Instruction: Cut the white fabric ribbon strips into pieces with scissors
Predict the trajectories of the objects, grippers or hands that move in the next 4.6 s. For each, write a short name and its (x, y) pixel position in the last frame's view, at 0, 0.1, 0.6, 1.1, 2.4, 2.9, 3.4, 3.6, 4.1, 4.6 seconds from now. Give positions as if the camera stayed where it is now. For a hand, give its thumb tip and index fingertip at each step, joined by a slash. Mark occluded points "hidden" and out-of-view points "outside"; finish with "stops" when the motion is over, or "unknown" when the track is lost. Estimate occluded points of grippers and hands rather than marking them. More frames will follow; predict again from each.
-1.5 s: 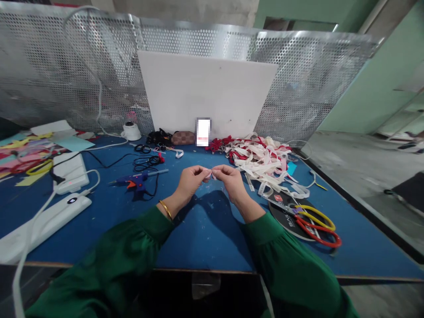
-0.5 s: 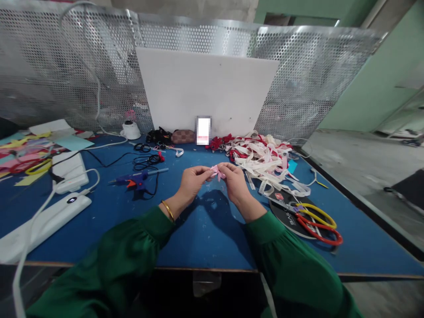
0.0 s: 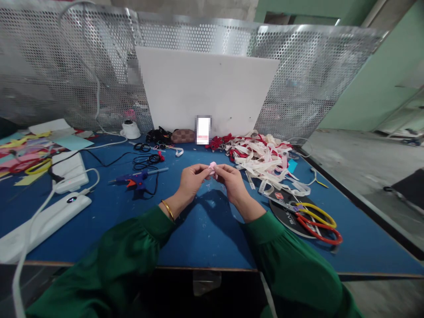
left hand: (215, 169)/(214, 172) (216, 169)/(214, 172) (214, 169)/(210, 170) (210, 166)/(208, 168) (209, 167)/(207, 167) (209, 165)/(208, 167) (213, 165)/(211, 164) (211, 166)/(209, 168) (212, 165)/(210, 168) (211, 159)/(211, 168)

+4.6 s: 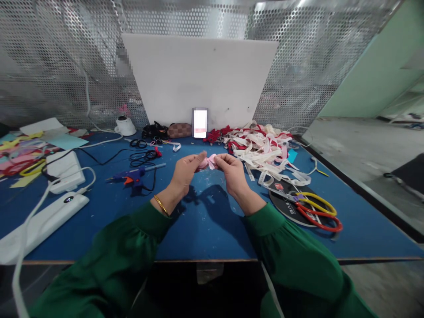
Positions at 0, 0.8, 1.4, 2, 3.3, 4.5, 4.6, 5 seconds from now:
left hand: (207, 152)/(208, 162) (211, 156)/(212, 163) (217, 166)/(216, 169) (218, 166)/(216, 168) (214, 165)/(214, 169) (215, 164)/(212, 168) (212, 161)/(210, 164) (213, 164)/(210, 170)

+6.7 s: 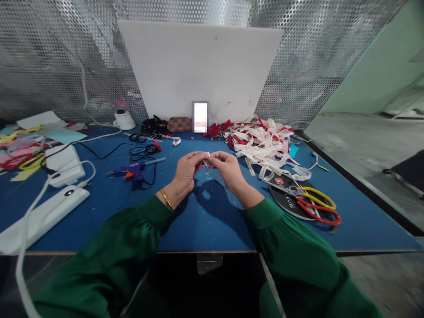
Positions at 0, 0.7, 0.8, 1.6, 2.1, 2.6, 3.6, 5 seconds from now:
small pink ribbon bow: (206, 159) (205, 159) (205, 159) (208, 164) (201, 197) (198, 187) (211, 161) (211, 164)
left hand: (209, 155)/(208, 156) (209, 152)/(206, 154) (209, 152)/(206, 154) (213, 155)/(210, 155) (204, 151)/(202, 153) (204, 152)/(204, 155) (217, 163)/(211, 165) (218, 159)/(213, 163)
right hand: (206, 158)/(209, 160) (207, 161)/(210, 163) (208, 161)/(210, 162) (210, 153)/(213, 160) (208, 162)/(210, 165) (201, 180)/(205, 183) (211, 156)/(213, 160) (212, 157)/(213, 157)

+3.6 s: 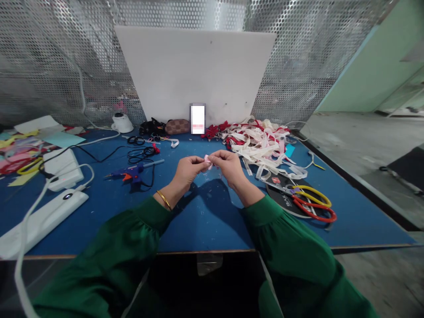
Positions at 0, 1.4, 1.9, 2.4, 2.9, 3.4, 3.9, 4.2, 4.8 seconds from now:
left hand: (215, 164)/(208, 166) (215, 160)/(210, 164) (215, 162)/(208, 165) (209, 155)/(206, 162) (210, 156)/(207, 161) (205, 159)/(202, 167) (211, 157)/(206, 161) (212, 158)/(207, 164) (216, 166)/(208, 169)

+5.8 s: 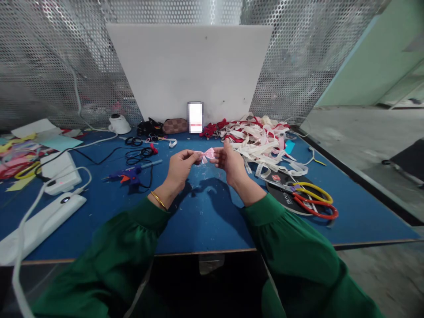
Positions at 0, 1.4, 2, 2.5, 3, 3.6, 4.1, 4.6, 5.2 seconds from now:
white fabric ribbon strip: hidden hidden hidden hidden (263, 119) (207, 130) (211, 146) (208, 146) (200, 168)
left hand: (204, 152)/(202, 157) (214, 169)/(213, 172) (201, 155)/(203, 165) (207, 160)/(206, 168) (207, 161)/(208, 168) (180, 136)/(196, 144) (209, 156)/(209, 160) (204, 152)/(201, 158) (207, 166)/(204, 170)
right hand: (219, 138)/(212, 151) outside (209, 172)/(206, 173) (263, 139)/(259, 140) (271, 120)/(266, 117) (218, 130)/(214, 120) (225, 141)/(224, 133) (232, 136)/(236, 134) (200, 160)/(203, 168)

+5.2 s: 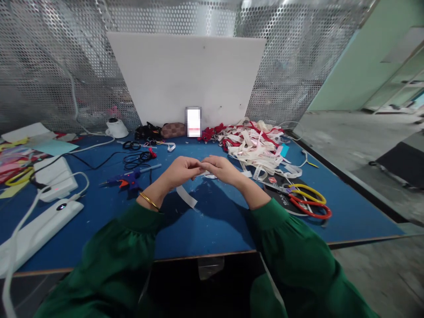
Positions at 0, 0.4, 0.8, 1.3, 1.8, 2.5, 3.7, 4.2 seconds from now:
white fabric ribbon strip: (201, 172) (200, 171) (198, 170) (197, 166) (204, 168) (201, 168) (201, 166) (201, 163)
left hand: (207, 170)/(204, 174) (200, 172)/(195, 177) (196, 169)/(190, 175) (190, 166)/(186, 170) (209, 167)/(202, 173) (199, 168)/(201, 172) (205, 168)/(202, 170) (200, 164)/(200, 168)
right hand: (201, 164)/(203, 172) (202, 171)/(209, 175) (202, 170)/(212, 173) (206, 167)/(209, 170) (204, 167)/(208, 171) (204, 167)/(204, 167) (204, 164)/(204, 172) (205, 161)/(208, 168)

